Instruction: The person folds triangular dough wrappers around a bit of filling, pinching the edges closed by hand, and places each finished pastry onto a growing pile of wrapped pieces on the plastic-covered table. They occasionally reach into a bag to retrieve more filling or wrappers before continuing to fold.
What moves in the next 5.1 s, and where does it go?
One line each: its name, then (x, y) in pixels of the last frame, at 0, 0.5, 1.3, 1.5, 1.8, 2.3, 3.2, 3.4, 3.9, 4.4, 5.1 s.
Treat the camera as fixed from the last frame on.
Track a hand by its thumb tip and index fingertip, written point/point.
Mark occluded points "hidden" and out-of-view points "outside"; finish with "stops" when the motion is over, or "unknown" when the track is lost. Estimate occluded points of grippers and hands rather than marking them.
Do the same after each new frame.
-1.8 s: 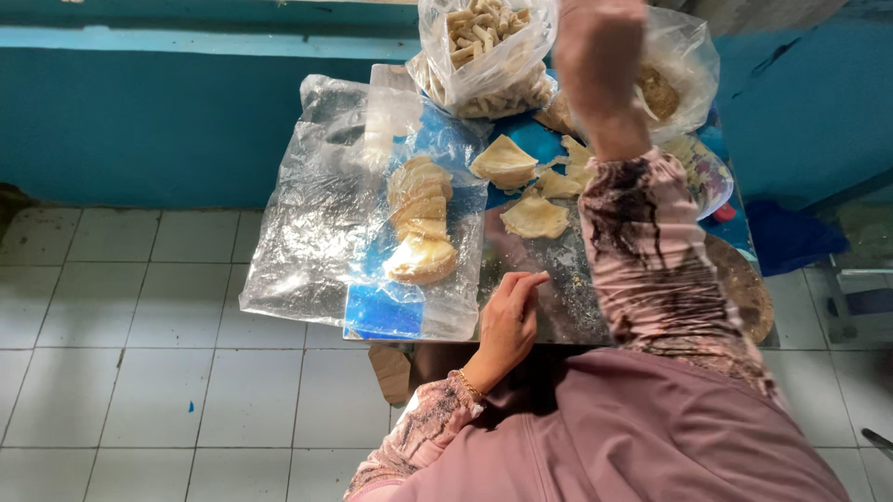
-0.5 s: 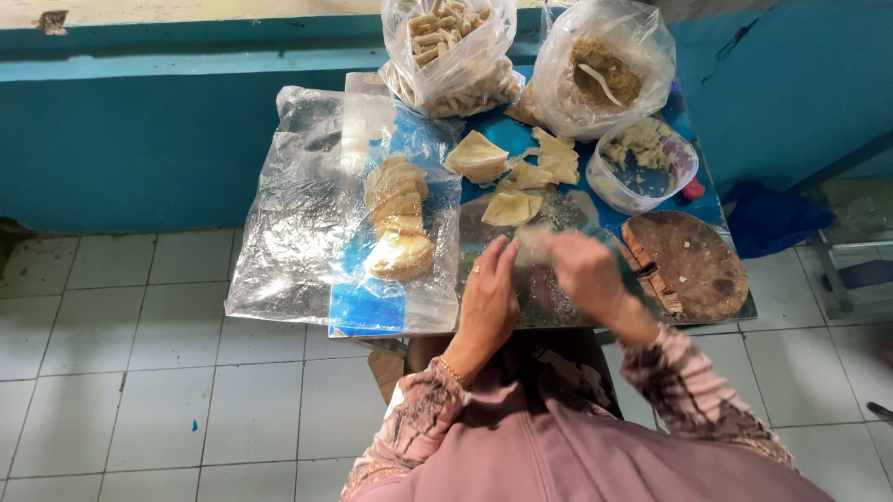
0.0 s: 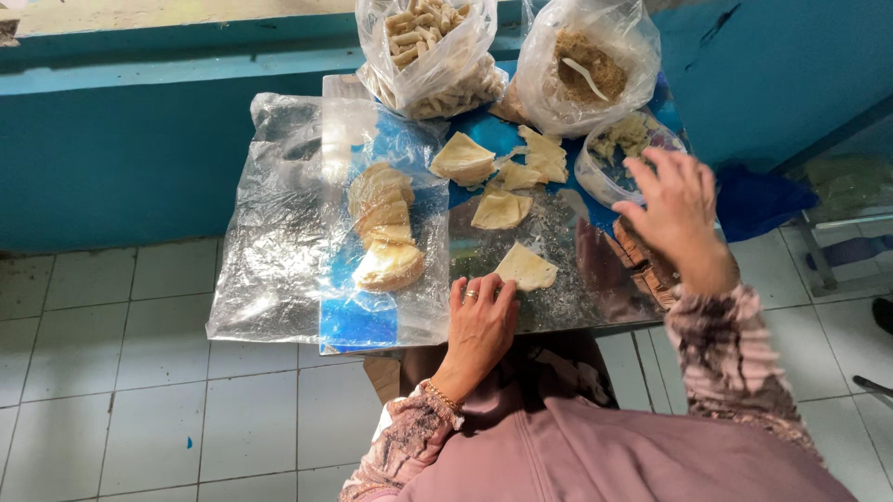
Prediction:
white plastic spoon: (585, 77) (585, 77) (585, 77) (585, 77) (585, 77) (585, 77) (578, 76) (607, 64) (557, 249) (544, 271) (590, 49)
left hand: (514, 304)/(512, 283) (512, 303)/(511, 288) (513, 302)/(510, 287) (515, 301)/(511, 284) (515, 306)/(512, 285) (517, 307)/(513, 286) (548, 333)/(542, 304) (560, 338)/(560, 308) (502, 298)/(503, 272) (500, 300)/(509, 274) (490, 299)/(491, 267)
right hand: (614, 211)/(624, 171) (591, 194)/(608, 175) (583, 182)/(607, 173) (583, 195)/(589, 189) (542, 267)/(514, 252) (541, 271)/(515, 252) (597, 75)/(599, 80) (636, 54)/(638, 66) (578, 240)/(576, 236) (580, 285)/(562, 266) (618, 53)/(608, 40)

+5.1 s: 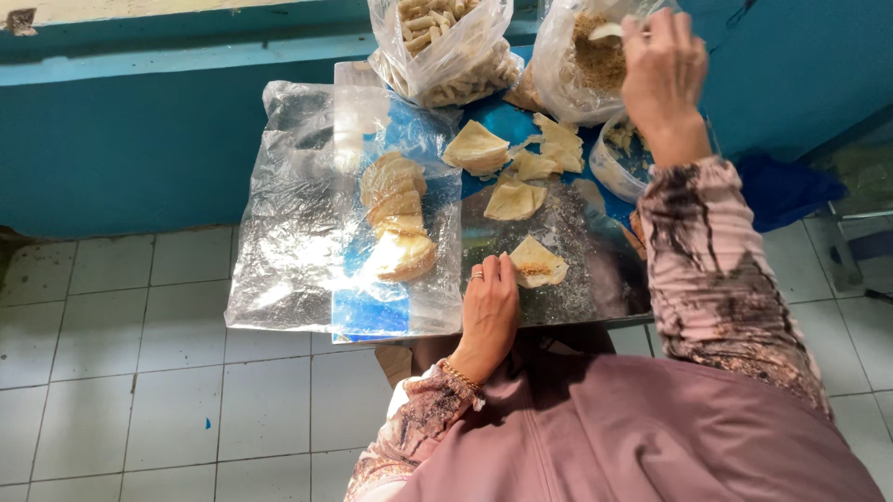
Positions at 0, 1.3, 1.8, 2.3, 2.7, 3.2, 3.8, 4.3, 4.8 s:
white plastic spoon: (611, 31) (586, 66) stops
left hand: (502, 290)/(504, 257) (516, 286)/(524, 275) (518, 257)/(516, 245) (522, 279)/(525, 273) (523, 268)/(521, 259) (525, 273)/(527, 271) (508, 264)/(511, 241) (516, 276)/(524, 257) (524, 273)/(531, 256)
right hand: (641, 35)/(631, 21) (543, 291)/(537, 272) (538, 267)/(535, 259) (539, 274)/(539, 269) (535, 283)/(539, 275) (536, 279)/(540, 270) (534, 288)/(535, 249) outside (525, 203)/(525, 196)

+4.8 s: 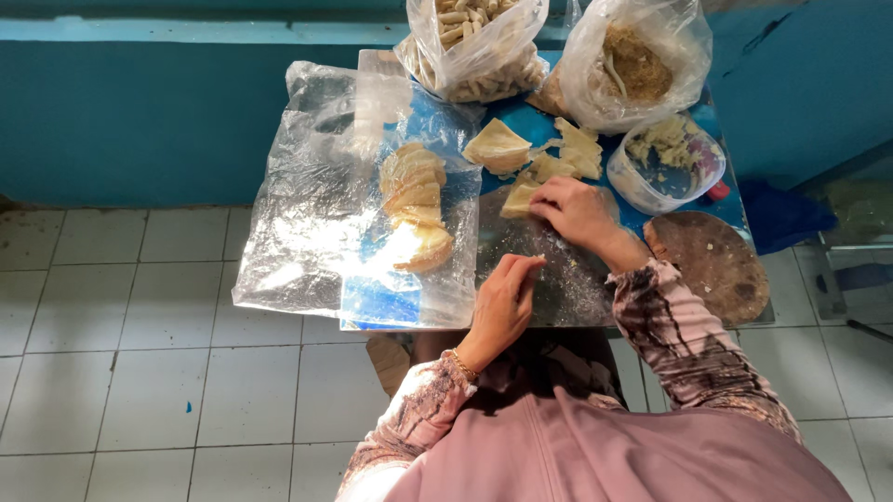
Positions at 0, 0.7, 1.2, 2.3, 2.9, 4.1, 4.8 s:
pale triangular dough wrapper: (522, 199) (523, 188) (572, 181) (600, 221) (561, 255) stops
pale triangular dough wrapper: hidden hidden hidden (517, 273) (561, 287) (561, 275) (562, 274)
pale triangular dough wrapper: hidden hidden (529, 201) (529, 201) (529, 201) (519, 201) (556, 242)
left hand: (533, 276)/(541, 259) (529, 243)/(530, 209) (535, 241)/(532, 217) (516, 289)/(511, 283) (544, 297)/(539, 285) (535, 290)/(541, 269) (530, 295)/(535, 279)
right hand: (535, 207)/(536, 201) (539, 179)/(537, 179) (581, 186)/(586, 181) (592, 234)/(590, 227) (572, 273)/(569, 257) (527, 218)/(530, 215) (550, 305)/(549, 288)

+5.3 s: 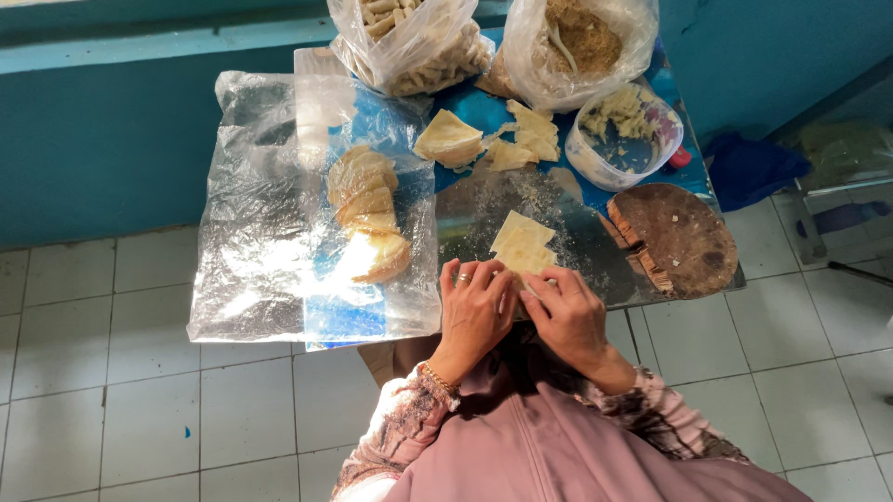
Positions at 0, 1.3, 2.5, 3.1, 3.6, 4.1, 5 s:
left hand: (510, 290)/(508, 276) (506, 283)/(510, 271) (505, 280)/(509, 270) (505, 283)/(509, 268) (505, 282)/(509, 268) (505, 277)/(508, 266) (501, 266)/(503, 256)
right hand: (525, 292)/(526, 274) (592, 179)/(594, 150) (557, 241)/(525, 225) (570, 238)/(547, 222) (542, 256)/(514, 239) (551, 196)/(515, 178) (571, 185)/(544, 164)

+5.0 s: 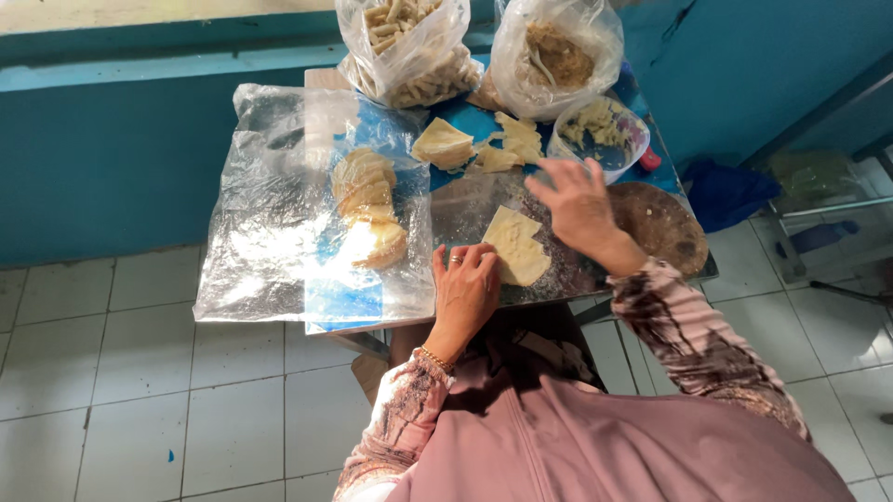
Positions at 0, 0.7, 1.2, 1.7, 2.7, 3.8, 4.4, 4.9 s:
white plastic spoon: (540, 67) (540, 67) (540, 67) (548, 38) (539, 209) (583, 140) (578, 70) (578, 70)
left hand: (493, 272)/(494, 262) (497, 269)/(498, 259) (500, 276)/(501, 266) (502, 293)/(503, 275) (492, 273)/(495, 259) (504, 285)/(501, 278) (495, 286)/(488, 281) (501, 277)/(495, 263)
right hand: (556, 199)/(531, 180) (586, 175)/(589, 165) (578, 65)/(579, 62) (560, 52)/(562, 48) (559, 204)/(560, 203) (604, 142)/(599, 145) (546, 261)/(554, 259) (529, 270)/(539, 248)

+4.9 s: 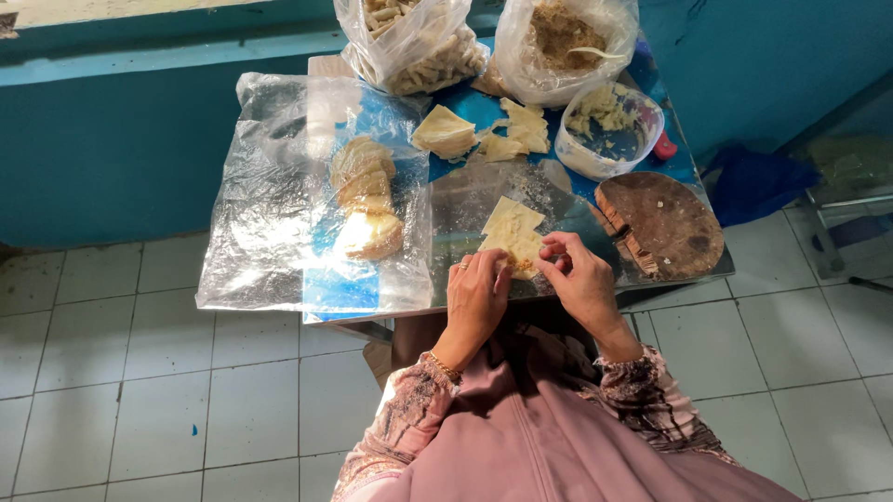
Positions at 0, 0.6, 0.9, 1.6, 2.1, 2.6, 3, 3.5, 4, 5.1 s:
pale triangular dough wrapper: (515, 236) (515, 234) (509, 228) (507, 227) (512, 223) (510, 221) (509, 219) (509, 220) (507, 217) hidden
left hand: (508, 268)/(502, 254) (502, 265)/(507, 258) (504, 255)/(504, 250) (504, 253)/(504, 250) (500, 245)/(503, 241) (500, 233)/(499, 234) (500, 235)/(502, 233) (500, 231)/(501, 228) (497, 223)/(499, 220) (507, 253)/(512, 234)
right hand: (538, 261)/(548, 239) (526, 273)/(521, 257) (514, 255)/(522, 247) (512, 243)/(519, 238) (517, 242)/(520, 239) (517, 243)/(522, 236) (522, 231)/(524, 223) (523, 228)/(518, 217) (520, 223)/(511, 209) (528, 228)/(529, 212)

